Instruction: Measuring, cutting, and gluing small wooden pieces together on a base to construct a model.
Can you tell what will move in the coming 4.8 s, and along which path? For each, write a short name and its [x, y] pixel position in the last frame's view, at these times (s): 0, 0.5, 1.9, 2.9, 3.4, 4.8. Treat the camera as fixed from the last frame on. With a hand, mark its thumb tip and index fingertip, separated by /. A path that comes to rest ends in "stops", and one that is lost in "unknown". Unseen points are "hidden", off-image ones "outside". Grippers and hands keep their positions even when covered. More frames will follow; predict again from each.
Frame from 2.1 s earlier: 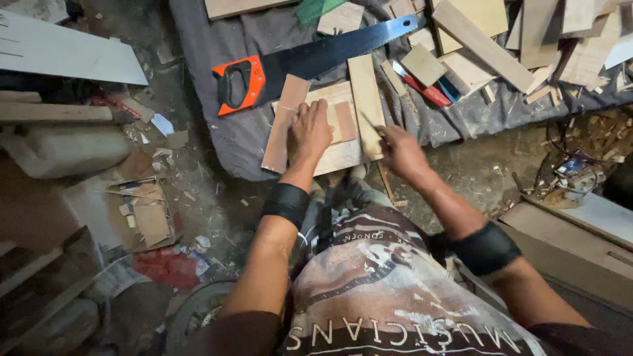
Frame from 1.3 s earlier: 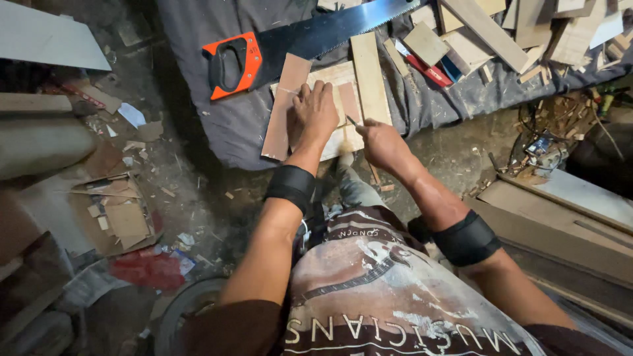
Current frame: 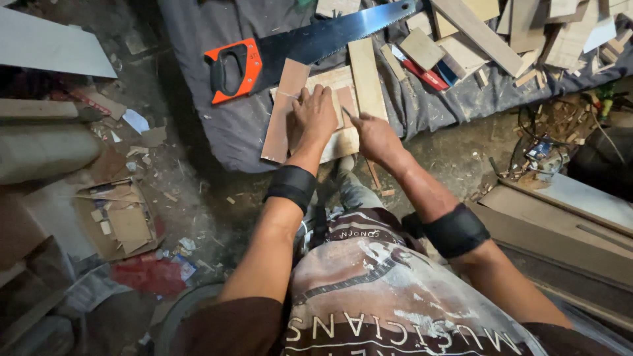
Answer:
thin dark marking tool: [350, 117] [354, 133] [344, 138] [356, 131] [358, 131] [352, 131]
right hand: [363, 134]/[353, 122] [370, 152]/[359, 139] [360, 148]/[350, 138] [373, 140]/[362, 132] stops

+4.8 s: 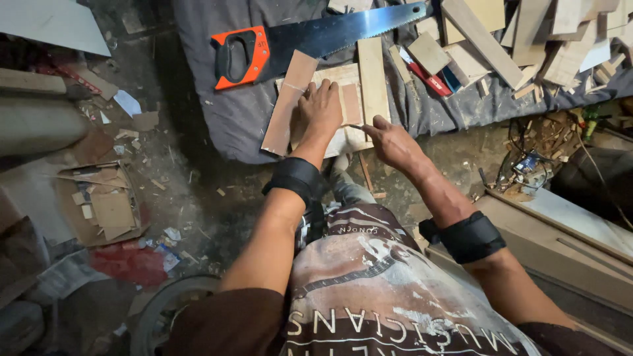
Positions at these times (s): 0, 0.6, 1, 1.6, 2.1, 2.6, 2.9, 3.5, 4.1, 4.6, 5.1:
thin dark marking tool: [357, 127] [357, 122] [357, 122] [356, 128] [350, 98] [375, 146] [419, 119] hidden hidden hidden hidden
reddish-brown wood square: [350, 104] [350, 104] [350, 104] [350, 104] [350, 104] [350, 104] [350, 104] [350, 104] [350, 104] [350, 104] [364, 83]
small tan wood piece: [339, 105] [340, 105] [338, 107] [339, 105] [338, 104] [339, 106] [336, 107] [323, 109] [315, 114] [325, 105] [364, 95]
small beige wood rectangle: [428, 53] [428, 53] [428, 53] [428, 53] [428, 53] [428, 53] [428, 53] [428, 53] [438, 51] [410, 72] [408, 96]
left hand: [332, 106]/[334, 88] [332, 106]/[333, 90] [331, 107]/[333, 89] [331, 106]/[333, 90] [332, 107]/[333, 88] [332, 109]/[333, 90] [336, 130]/[337, 94] [334, 130]/[323, 96] [315, 137]/[304, 95] [336, 128]/[317, 86] [374, 110]/[358, 66]
right hand: [374, 137]/[362, 127] [366, 133]/[361, 126] [369, 134]/[363, 126] [367, 143]/[361, 129] [356, 114]/[353, 101] [386, 160]/[374, 146] [431, 136]/[426, 123] [391, 114]/[387, 96] [443, 55]/[443, 46] [420, 82]/[418, 71] [424, 105]/[417, 96]

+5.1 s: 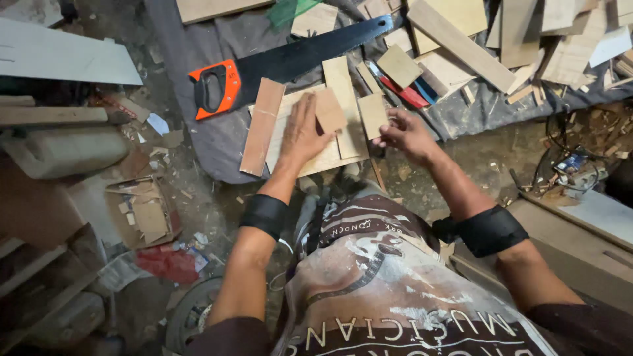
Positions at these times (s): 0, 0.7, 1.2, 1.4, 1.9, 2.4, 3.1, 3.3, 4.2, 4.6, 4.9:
long reddish-brown wood strip: [262, 127] [262, 127] [262, 127] [262, 127] [262, 127] [262, 127] [250, 123] [250, 121] [240, 110] [201, 32] [214, 34]
long pale wood strip: [342, 107] [342, 107] [342, 107] [342, 107] [342, 107] [342, 107] [330, 93] [341, 102] [243, 87] [216, 7] [221, 6]
reddish-brown wood square: [327, 107] [309, 125] stops
small tan wood piece: [330, 117] [325, 130] [296, 135] [294, 143] [281, 136] [272, 97] [261, 10] stops
small beige wood rectangle: [374, 116] [384, 105] [384, 59] [362, 10] [384, 63] [282, 100] [261, 26] stops
small beige wood rectangle: [399, 66] [399, 66] [399, 66] [399, 66] [389, 65] [284, 94] [264, 22] stops
left hand: [333, 134]/[312, 94] [337, 156]/[311, 118] [309, 156]/[279, 130] [307, 162]/[278, 136] [270, 147]/[260, 124] [260, 106]/[257, 90] [242, 143]/[232, 121] [255, 149]/[237, 113] [252, 96]/[248, 87] [207, 16]/outside [205, 82]/[205, 66]
right hand: [384, 126]/[379, 117] [395, 116]/[392, 107] [396, 60]/[391, 54] [376, 24]/[374, 10] [382, 79]/[388, 50] [256, 126]/[261, 97] [309, 116]/[321, 101] [329, 143]/[338, 125] [253, 144]/[261, 120] [324, 168]/[334, 155] [330, 187]/[339, 174]

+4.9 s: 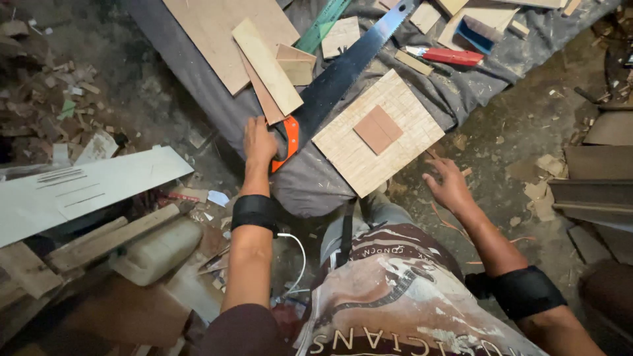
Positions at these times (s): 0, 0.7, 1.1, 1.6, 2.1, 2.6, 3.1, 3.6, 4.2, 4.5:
hand saw with orange handle: [331, 85] [333, 102] [351, 124] [517, 142] [526, 216] [408, 188] [399, 183] [403, 188] [386, 186] [387, 214]
reddish-brown wood square: [378, 130] [378, 130] [378, 130] [378, 130] [392, 142] [383, 154] [388, 155] [391, 159] stops
left hand: [270, 134]/[265, 121] [277, 142]/[285, 132] [315, 183]/[328, 166] [432, 201]/[447, 203] [377, 159]/[388, 130] [363, 167]/[389, 143] [365, 167]/[401, 138] [382, 161]/[401, 138] [398, 159]/[406, 145] [397, 156]/[403, 141]
right hand: [425, 176]/[428, 160] [413, 168]/[413, 155] [406, 173]/[404, 163] [471, 206]/[450, 193] [482, 262]/[496, 259] [370, 236]/[385, 223] [356, 230]/[381, 226] [344, 236]/[372, 239] [323, 236]/[345, 237] [328, 251]/[349, 256]

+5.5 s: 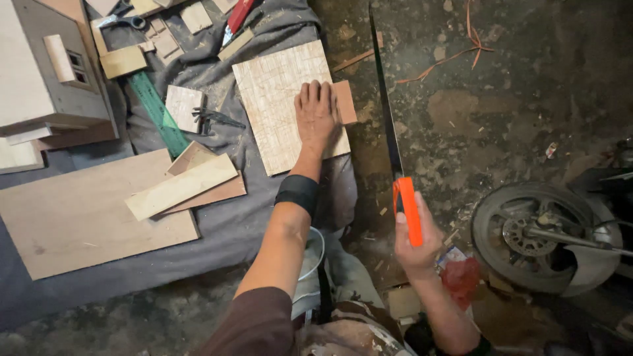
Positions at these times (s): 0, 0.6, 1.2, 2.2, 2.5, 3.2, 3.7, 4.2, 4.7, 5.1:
hand saw with orange handle: [390, 129] [352, 126] [350, 133] [351, 133] [352, 132] [346, 120] [348, 118] [337, 95] [329, 72] [332, 74]
reddish-brown wood square: [336, 104] [336, 101] [337, 101] [337, 103] [337, 101] [334, 95] [334, 94] [332, 96] [328, 87] [329, 91]
left hand: [333, 95]/[327, 85] [332, 92]/[325, 86] [331, 86]/[324, 86] [332, 84]/[326, 85] [331, 85]/[325, 86] [331, 86]/[326, 85] [332, 84]/[326, 84] [331, 80]/[324, 82] [329, 85]/[323, 84] [330, 86]/[324, 84]
right hand: [401, 214]/[417, 195] [373, 210]/[385, 187] [372, 217]/[382, 197] [380, 213]/[388, 195] [382, 217]/[389, 198] [371, 200]/[381, 179] [370, 197]/[380, 175] [360, 169]/[365, 147] [352, 146]/[356, 125] [350, 140]/[353, 122]

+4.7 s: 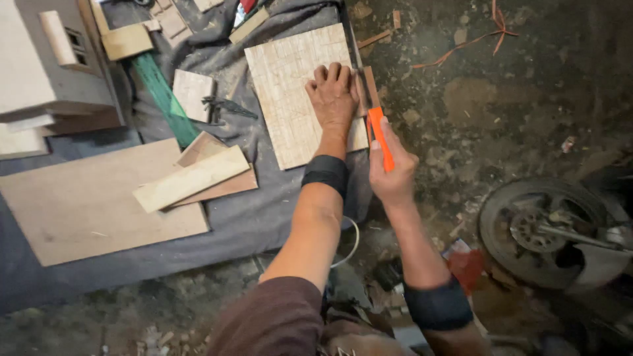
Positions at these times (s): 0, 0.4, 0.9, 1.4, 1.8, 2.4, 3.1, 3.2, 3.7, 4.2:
hand saw with orange handle: [360, 74] [362, 77] [358, 80] [361, 88] [371, 114] [364, 73] [379, 123] [366, 84] [365, 70] [371, 88]
right hand: [381, 155]/[386, 133] [379, 148]/[383, 129] [374, 156]/[387, 122] [387, 161]/[392, 136] [396, 195]/[400, 167] [387, 152]/[391, 126] [407, 215]/[412, 188] [387, 154]/[391, 128] [382, 136]/[387, 109] [392, 158]/[395, 133]

